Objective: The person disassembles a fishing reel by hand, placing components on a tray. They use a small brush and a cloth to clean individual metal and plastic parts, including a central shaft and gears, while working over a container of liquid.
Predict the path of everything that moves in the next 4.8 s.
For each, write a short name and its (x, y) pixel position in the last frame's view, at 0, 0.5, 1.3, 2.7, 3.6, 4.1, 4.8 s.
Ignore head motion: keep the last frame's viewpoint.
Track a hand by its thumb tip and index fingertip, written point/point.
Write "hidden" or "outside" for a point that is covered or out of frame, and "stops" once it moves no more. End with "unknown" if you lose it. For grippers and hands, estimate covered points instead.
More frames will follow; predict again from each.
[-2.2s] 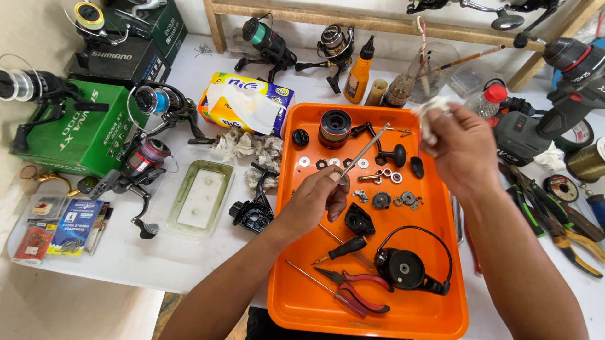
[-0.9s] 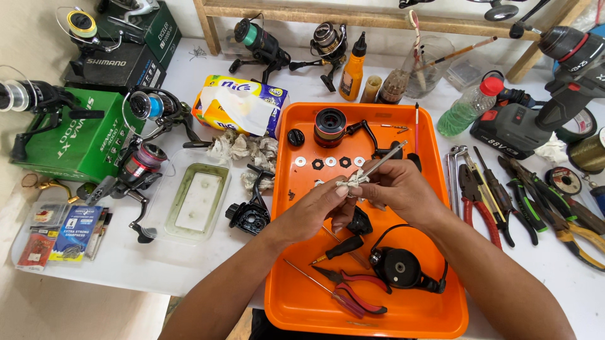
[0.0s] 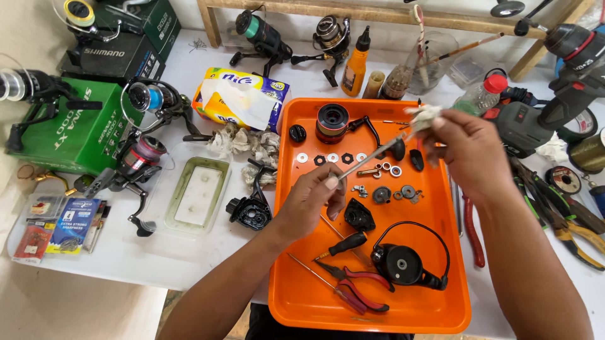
metal reel shaft with white washer: (370, 158) (250, 106) (328, 122) (349, 140) (341, 138) (343, 138) (337, 132)
black reel rotor with bail wire: (402, 264) (402, 264) (402, 264) (489, 168) (487, 174) stops
bunch of red pliers and screwdrivers: (343, 275) (343, 275) (343, 275) (343, 275) (333, 269) (330, 264) (336, 256)
left hand: (338, 181)/(341, 194) (235, 145)/(264, 160) (308, 156)/(321, 169) (322, 169)/(333, 180) (315, 169)/(327, 176) (315, 169)/(327, 178) (313, 162)/(325, 172)
right hand: (432, 122)/(420, 123) (247, 146)/(246, 142) (399, 231)/(389, 207) (533, 139)/(522, 147) (323, 303)/(337, 250) (343, 289)/(333, 246) (354, 279)/(350, 265)

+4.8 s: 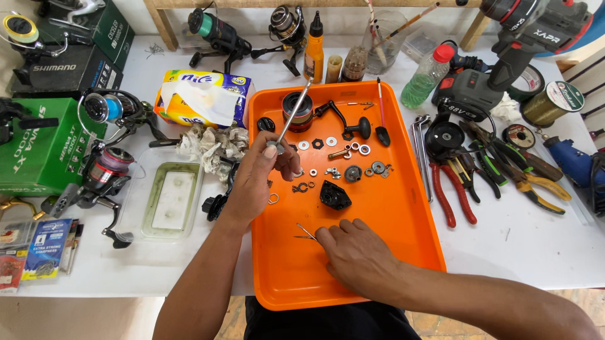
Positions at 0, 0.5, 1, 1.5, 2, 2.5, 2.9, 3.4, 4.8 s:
metal reel shaft with white washer: (293, 114) (294, 112) (302, 118) (300, 116) (293, 113) (314, 120) (294, 117) (292, 115) (323, 185)
bunch of red pliers and screwdrivers: (317, 238) (449, 155) (422, 155) (434, 179) stops
black reel side cover: (335, 195) (335, 195) (335, 195) (335, 195) (332, 199) (332, 204) (383, 171) (431, 106) (402, 118)
left hand: (274, 146)/(289, 155) (271, 148)/(289, 156) (277, 150)/(294, 157) (274, 149)/(291, 155) (270, 147)/(286, 153) (293, 152)/(306, 159) (279, 142)/(290, 149) (279, 140)/(288, 153) (321, 195)/(313, 189)
right hand: (336, 257)/(330, 244) (439, 161)/(448, 142) (424, 168)/(430, 138) (336, 219)/(336, 189) (331, 213)/(327, 190) (329, 221)/(325, 193) (375, 191)/(374, 152) (416, 122)/(426, 95) (337, 182)/(340, 182)

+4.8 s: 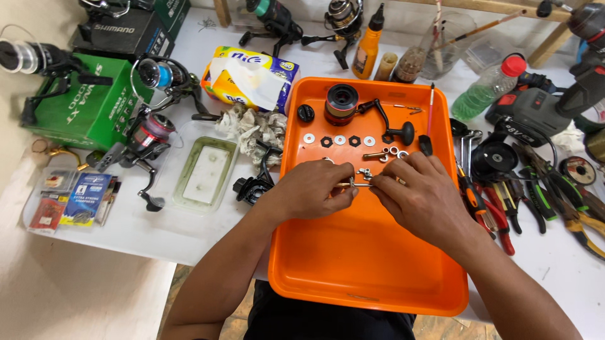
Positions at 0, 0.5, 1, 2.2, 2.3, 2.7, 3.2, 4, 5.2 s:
metal reel shaft with white washer: (359, 185) (389, 173) (389, 177) (396, 173) (396, 175) (387, 180) (372, 203) (344, 244) (329, 232)
clear plastic container: (206, 174) (206, 174) (206, 174) (306, 234) (311, 243) (315, 251) (319, 248) stops
long wooden-handled brush: (475, 31) (475, 31) (475, 31) (475, 31) (475, 31) (475, 31) (475, 31) (475, 31) (517, 111)
left hand: (356, 195)/(347, 187) (196, 154)/(176, 141) (156, 172)/(161, 158) (280, 193)/(304, 186) (289, 202)/(310, 198) (303, 211)/(320, 205) (340, 203)/(337, 188) (335, 237)/(328, 231) (313, 225)/(302, 220)
right hand: (375, 184)/(378, 185) (399, 180)/(401, 176) (397, 186)/(399, 180) (404, 182)/(406, 178) (401, 184)/(405, 179) (392, 189)/(393, 184) (379, 213)/(372, 208) (381, 189)/(382, 183) (573, 35)/(527, 86)

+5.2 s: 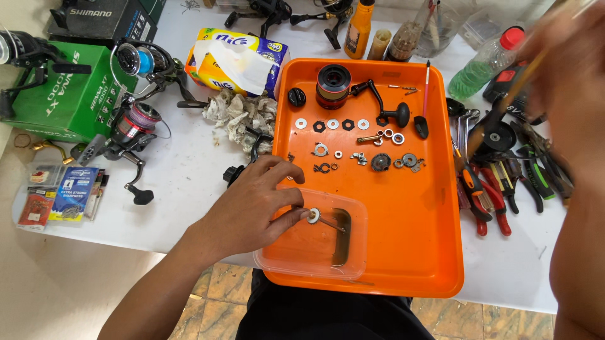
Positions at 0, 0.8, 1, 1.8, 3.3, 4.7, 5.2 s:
long wooden-handled brush: (518, 85) (434, 137) (472, 203) (464, 215) (462, 198) (471, 214) (467, 223)
left hand: (307, 213)/(295, 208) (300, 212)/(288, 212) (301, 214)/(290, 210) (304, 205)/(295, 204) stops
right hand: outside/(530, 58) (368, 215)/(357, 216) (361, 215)/(357, 213) (347, 216)/(341, 214) stops

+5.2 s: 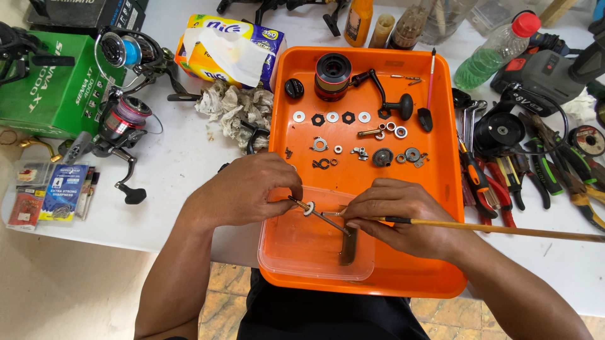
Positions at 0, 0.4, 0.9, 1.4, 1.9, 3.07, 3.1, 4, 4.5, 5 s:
long wooden-handled brush: (473, 228) (443, 187) (472, 235) (475, 212) (455, 205) (471, 235) (471, 233) (467, 240) (471, 226) (470, 244)
right hand: (350, 219)/(341, 219) (361, 221)/(358, 221) (349, 221)/(336, 219) (357, 225)/(352, 228) (361, 230)/(357, 232) (350, 223)/(341, 224) (351, 223)/(343, 225) (350, 219)/(337, 217) (354, 223)/(347, 224) (351, 225)/(340, 223)

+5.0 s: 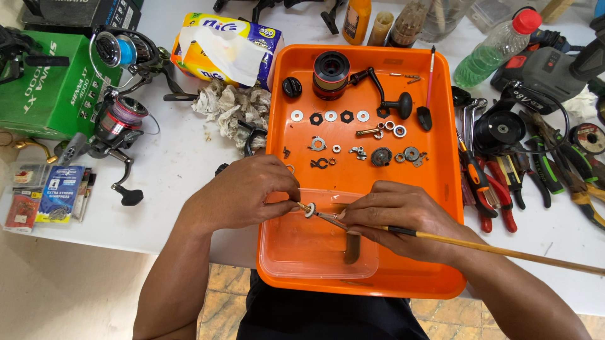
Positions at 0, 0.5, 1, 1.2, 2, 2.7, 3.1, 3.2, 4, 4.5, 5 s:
long wooden-handled brush: (470, 246) (469, 243) (471, 236) (474, 230) (457, 224) (467, 249) (469, 246) (464, 226) (459, 156) (453, 144) (451, 134)
right hand: (349, 226)/(337, 224) (353, 226)/(342, 226) (355, 227)/(349, 230) (358, 230)/(353, 232) (361, 234)/(362, 239) (348, 227)/(335, 223) (349, 227)/(340, 227) (354, 227)/(353, 229) (332, 205)/(324, 206) (328, 201)/(319, 205) (326, 199)/(319, 202)

